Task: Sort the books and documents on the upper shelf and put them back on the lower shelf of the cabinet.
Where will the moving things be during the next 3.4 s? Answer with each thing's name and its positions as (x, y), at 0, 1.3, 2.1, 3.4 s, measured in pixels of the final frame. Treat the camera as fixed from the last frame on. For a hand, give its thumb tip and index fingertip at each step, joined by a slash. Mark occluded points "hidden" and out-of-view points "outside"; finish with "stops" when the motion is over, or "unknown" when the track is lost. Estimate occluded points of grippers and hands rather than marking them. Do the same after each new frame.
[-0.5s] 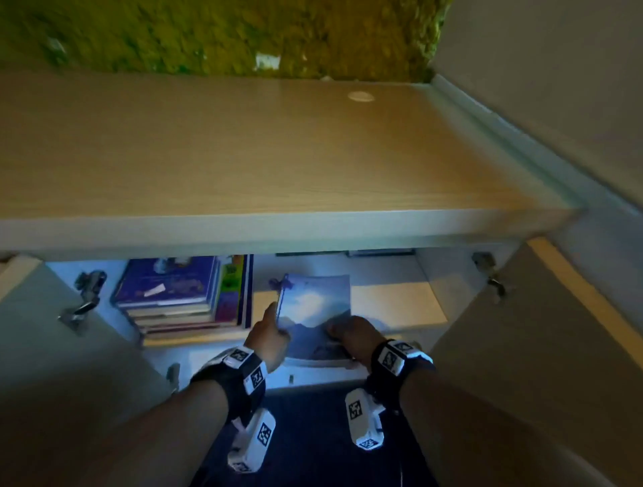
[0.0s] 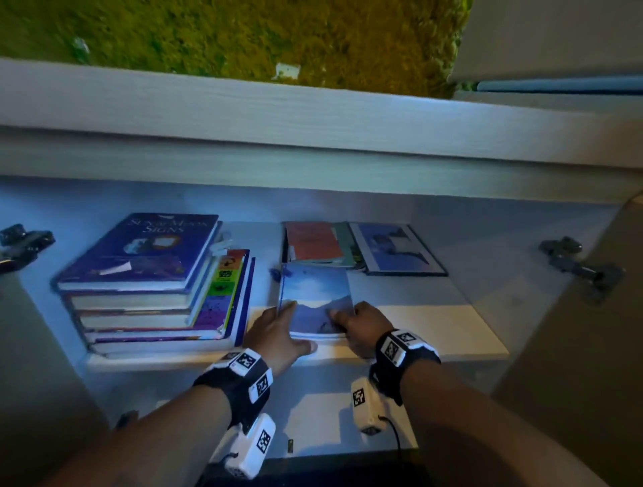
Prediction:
stack of thin books with blue mountain cover: (314, 299) (323, 307) (311, 316) (321, 309)
left hand: (315, 342)/(293, 301) (323, 305)/(303, 284) (311, 269)/(299, 266) (302, 345)/(284, 295)
right hand: (335, 322)/(337, 315) (353, 308)/(364, 316) (366, 315)/(361, 298) (357, 333)/(358, 320)

